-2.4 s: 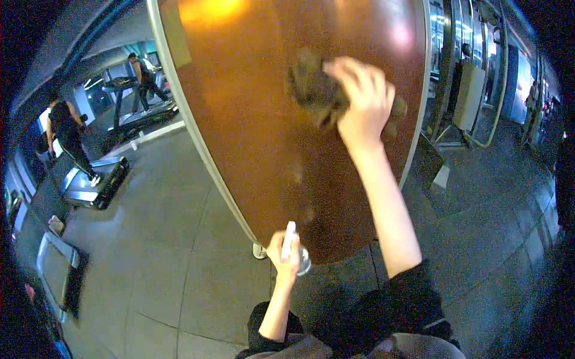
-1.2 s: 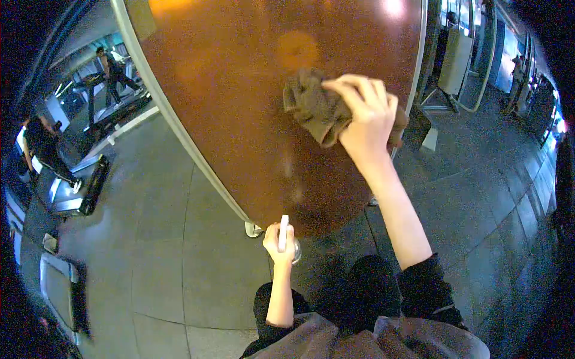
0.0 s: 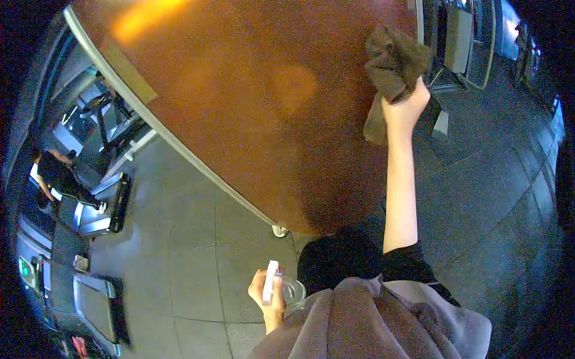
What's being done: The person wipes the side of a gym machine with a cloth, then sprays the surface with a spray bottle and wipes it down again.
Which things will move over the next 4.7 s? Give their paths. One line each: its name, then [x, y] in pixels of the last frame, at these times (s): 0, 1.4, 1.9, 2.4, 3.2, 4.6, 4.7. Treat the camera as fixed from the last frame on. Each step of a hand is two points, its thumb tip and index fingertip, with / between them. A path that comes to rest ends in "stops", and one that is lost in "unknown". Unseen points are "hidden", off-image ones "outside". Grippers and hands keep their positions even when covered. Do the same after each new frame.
dark brown cloth: [394, 70] [324, 98] [395, 100] [365, 113] [299, 88] [335, 86] [342, 72]
clear spray bottle with white nozzle: [281, 287] [275, 251] [301, 159] [309, 192] [315, 253] stops
left hand: [280, 276]/[279, 274] [274, 234]/[270, 233] [305, 118]/[300, 134] [308, 174]/[304, 174] [318, 240]/[314, 244] stops
right hand: [376, 82]/[392, 65] [338, 98]/[347, 79] [381, 106]/[396, 92] [352, 125]/[370, 110] [312, 89]/[303, 74] [343, 90]/[356, 72] [350, 75]/[357, 57]

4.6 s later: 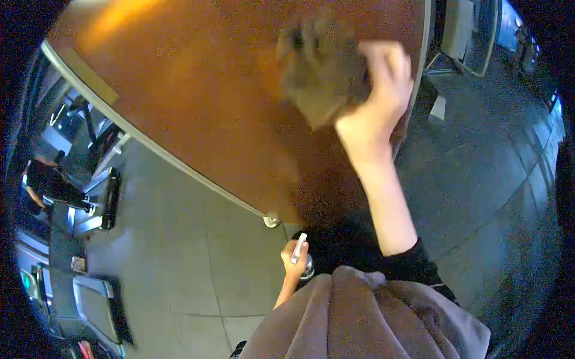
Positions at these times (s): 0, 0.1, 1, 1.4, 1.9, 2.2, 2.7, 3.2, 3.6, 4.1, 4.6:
dark brown cloth: [323, 72] [334, 52] [329, 153] [363, 9] [292, 126] [267, 46] [204, 128] [299, 201] [265, 192] stops
clear spray bottle with white nozzle: [303, 257] [303, 257] [306, 254] [304, 254] [303, 259] [300, 260] [297, 263] stops
left hand: [305, 243]/[302, 246] [305, 244]/[302, 245] [310, 239]/[307, 244] [307, 240]/[304, 242] [306, 245]/[303, 249] [302, 246]/[300, 250] [299, 250]/[297, 254] stops
right hand: [335, 77]/[353, 53] [345, 57]/[355, 31] [330, 149]/[341, 139] outside [309, 115]/[313, 100] [298, 55]/[292, 24] [217, 118]/[206, 111] [311, 193]/[294, 165] [282, 188]/[255, 114] [291, 191]/[256, 128] [279, 191]/[255, 124]

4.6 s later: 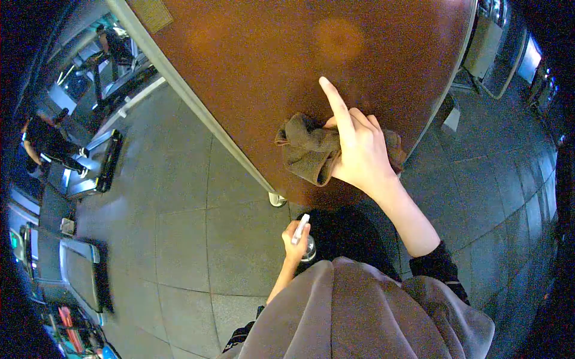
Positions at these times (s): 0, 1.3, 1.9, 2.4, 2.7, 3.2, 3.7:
dark brown cloth: [316, 149] [296, 142] [377, 163] [430, 85] [313, 118] [289, 103] [273, 88]
clear spray bottle with white nozzle: [305, 239] [305, 239] [286, 190] [299, 193] [325, 232] [327, 246] [326, 248]
left hand: [307, 224]/[306, 226] [308, 225]/[306, 227] [283, 162]/[286, 165] [300, 165]/[298, 169] [328, 212]/[324, 217] [333, 238]/[328, 238] [334, 240]/[329, 240]
right hand: [322, 154]/[327, 83] [300, 156]/[294, 88] [370, 161]/[385, 147] [402, 77]/[437, 75] [295, 120]/[280, 99] [293, 108]/[280, 86] [260, 56]/[261, 43]

